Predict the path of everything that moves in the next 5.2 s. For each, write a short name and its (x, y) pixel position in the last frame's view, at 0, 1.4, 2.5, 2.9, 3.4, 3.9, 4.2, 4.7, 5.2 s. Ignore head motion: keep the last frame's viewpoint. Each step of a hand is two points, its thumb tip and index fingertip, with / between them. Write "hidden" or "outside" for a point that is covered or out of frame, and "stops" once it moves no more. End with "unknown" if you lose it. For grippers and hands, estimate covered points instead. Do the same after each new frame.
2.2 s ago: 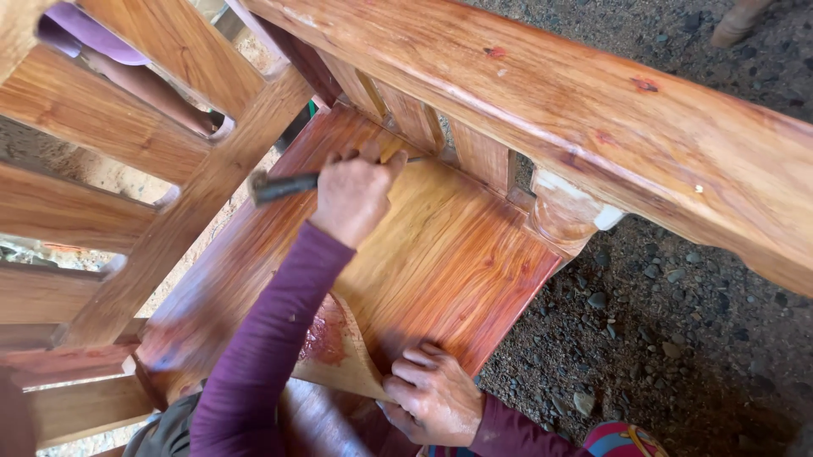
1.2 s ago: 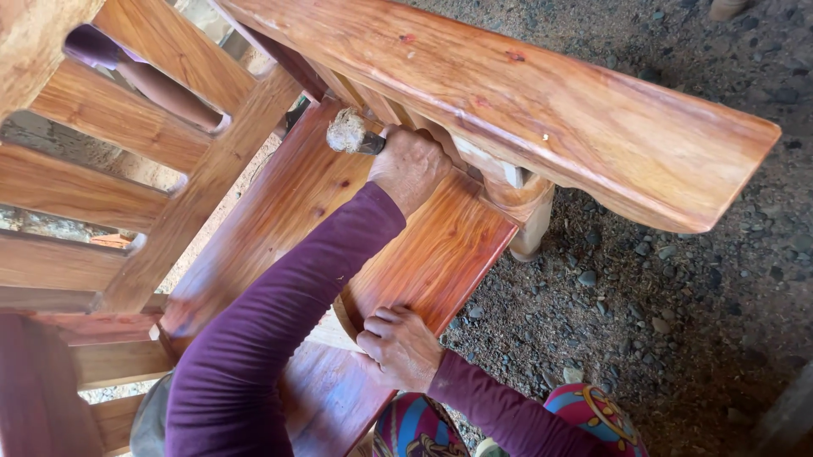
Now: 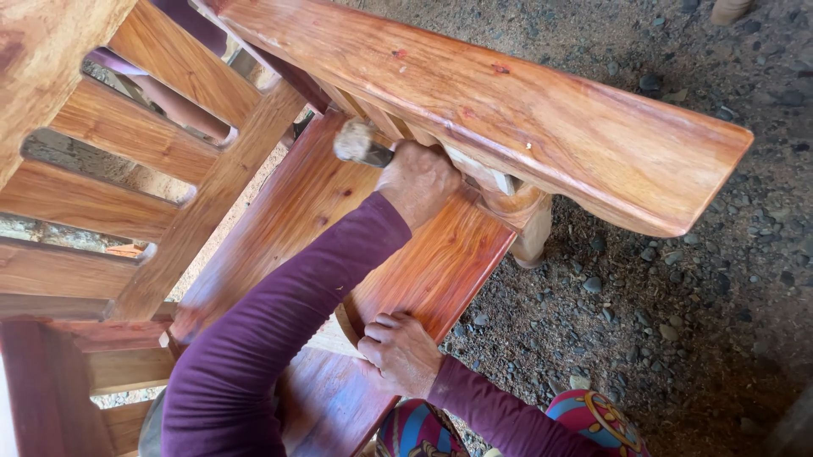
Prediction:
chisel with black handle: (394, 161) (366, 166) (362, 249) (376, 265) (368, 266) (400, 251) (404, 248) (409, 246) (397, 240)
curved wood scrap with red putty: (333, 333) (333, 330) (297, 307) stops
left hand: (433, 175)/(430, 176) (418, 180)/(410, 188) (388, 240)/(404, 208) (396, 261)/(400, 221) (388, 266)/(388, 228) (417, 255)/(420, 214) (423, 252)/(424, 212) (429, 252)/(429, 216) (409, 244)/(421, 216)
right hand: (358, 365)/(374, 357) (361, 364)/(377, 357) (380, 354)/(377, 351) (514, 345)/(516, 322) (547, 185)/(581, 99) (532, 188)/(552, 80) (534, 195)/(559, 83) (536, 200)/(560, 89) (531, 205)/(551, 96)

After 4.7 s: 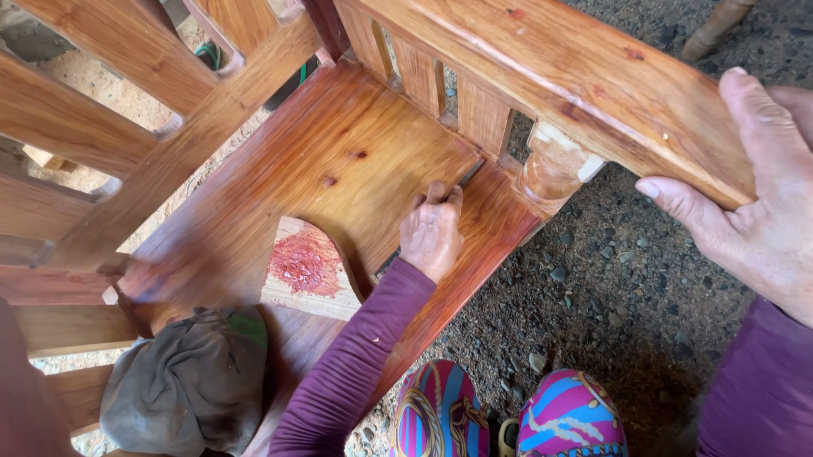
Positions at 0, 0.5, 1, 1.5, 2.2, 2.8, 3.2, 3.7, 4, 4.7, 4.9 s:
chisel with black handle: (429, 218) (416, 210) (400, 210) (409, 211) (378, 207) (404, 184) (410, 192) (351, 177) (361, 144) (387, 96) (390, 94)
left hand: (449, 227)/(456, 189) (428, 216)/(445, 189) (416, 221)/(438, 179) (431, 215)/(448, 178) (408, 214)/(431, 173) (452, 179)/(441, 183) (455, 188)/(448, 186) (399, 173)/(405, 160) (383, 165)/(409, 150) (412, 133)/(430, 124) (412, 131)/(431, 123)
right hand: (644, 186)/(733, 77) (644, 190)/(732, 82) (648, 188)/(738, 79) (645, 184)/(734, 82) (645, 186)/(737, 78) (648, 189)/(734, 79) (654, 184)/(750, 72) (646, 190)/(731, 81) (640, 189)/(727, 82) (640, 192)/(716, 84) (641, 192)/(717, 82)

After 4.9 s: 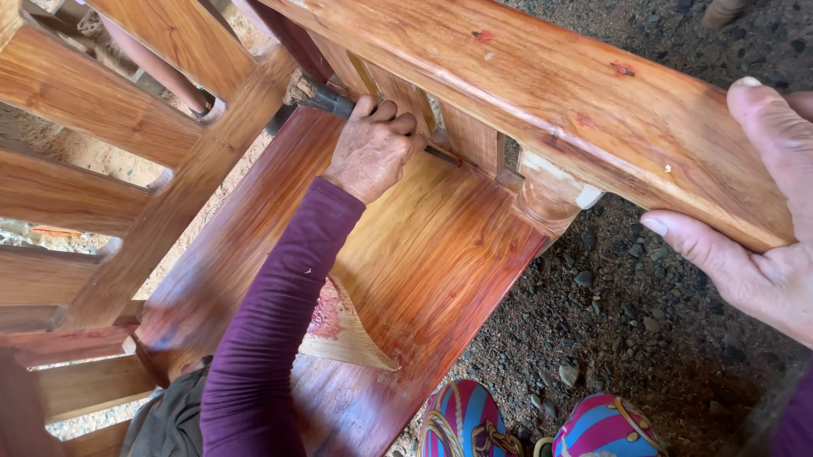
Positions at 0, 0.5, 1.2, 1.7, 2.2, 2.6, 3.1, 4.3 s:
chisel with black handle: (375, 118) (361, 112) (365, 101) (364, 98) (373, 105) (357, 110) (385, 151) (411, 140)
left hand: (402, 154)/(422, 143) (392, 147)/(404, 147) (393, 142)/(404, 144) (394, 138)/(405, 139) (398, 148)/(417, 144) (403, 142)/(401, 150) (441, 168)/(435, 173) (460, 164)/(456, 157)
right hand: (653, 221)/(736, 93) (650, 219)/(736, 96) (651, 217)/(744, 91) (651, 218)/(747, 90) (651, 218)/(748, 91) (655, 226)/(750, 102) (666, 220)/(763, 100) (681, 225)/(795, 101)

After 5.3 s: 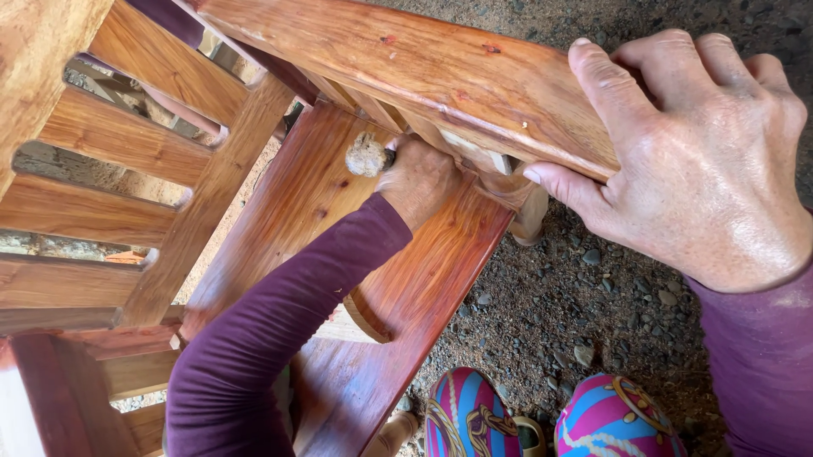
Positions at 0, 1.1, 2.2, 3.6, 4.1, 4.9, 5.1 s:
chisel with black handle: (391, 159) (282, 303) (285, 336) (357, 157) (336, 198) (233, 248) (258, 250)
curved wood scrap with red putty: (340, 321) (340, 321) (340, 321) (340, 321) (340, 321) (320, 324) (350, 316)
left hand: (435, 178)/(431, 174) (302, 290)/(299, 252) (303, 333)/(302, 293) (374, 172)/(400, 163) (354, 200)/(378, 174) (298, 232)/(296, 225) (325, 240)/(319, 238)
right hand: (548, 182)/(587, 58) (549, 165)/(574, 55) (559, 187)/(580, 62) (586, 201)/(601, 79) unknown

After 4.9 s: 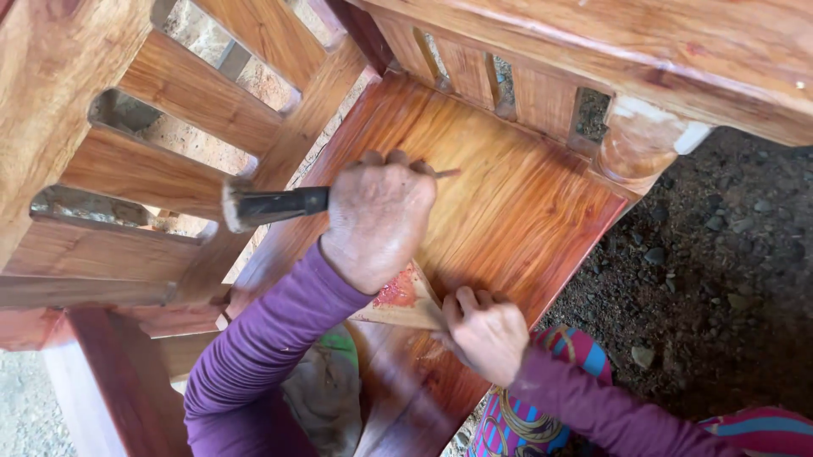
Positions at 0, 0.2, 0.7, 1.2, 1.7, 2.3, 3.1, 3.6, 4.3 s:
chisel with black handle: (333, 198) (361, 203) (389, 204) (391, 221) (416, 241) (423, 268) (382, 254) (438, 147) (481, 132)
curved wood scrap with red putty: (399, 296) (429, 290) (487, 282) (476, 287) (484, 297) (485, 297) (486, 285) (458, 295) (481, 286)
left hand: (413, 186)/(408, 178) (443, 198)/(434, 196) (462, 223)/(447, 232) (444, 239)/(439, 246) (457, 257)/(449, 265) (472, 301)/(461, 301) (455, 275)/(456, 265) (460, 161)/(506, 151) (494, 156)/(535, 149)
right hand: (434, 340)/(457, 308) (473, 325)/(494, 311) (520, 351)/(535, 324) (490, 362)/(509, 317) (489, 364)/(503, 323) (487, 368)/(500, 325) (506, 360)/(513, 313) (520, 359)/(504, 305) (563, 345)/(563, 273)

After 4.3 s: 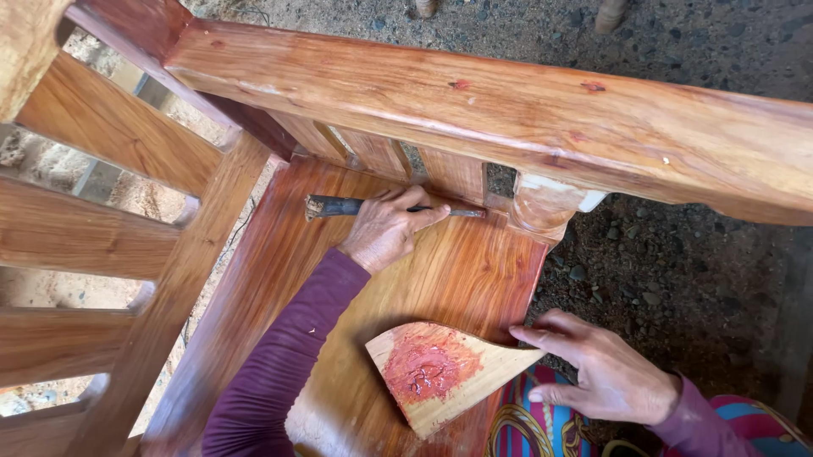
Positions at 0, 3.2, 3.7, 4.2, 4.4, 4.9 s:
chisel with black handle: (391, 208) (385, 202) (384, 200) (377, 197) (371, 199) (384, 202)
left hand: (411, 226)/(446, 212) (398, 224)/(437, 207) (396, 223)/(435, 206) (386, 223)/(427, 201) (385, 222)/(425, 202) (406, 225)/(440, 207)
right hand: (532, 400)/(508, 325) (627, 236)/(689, 97) unknown

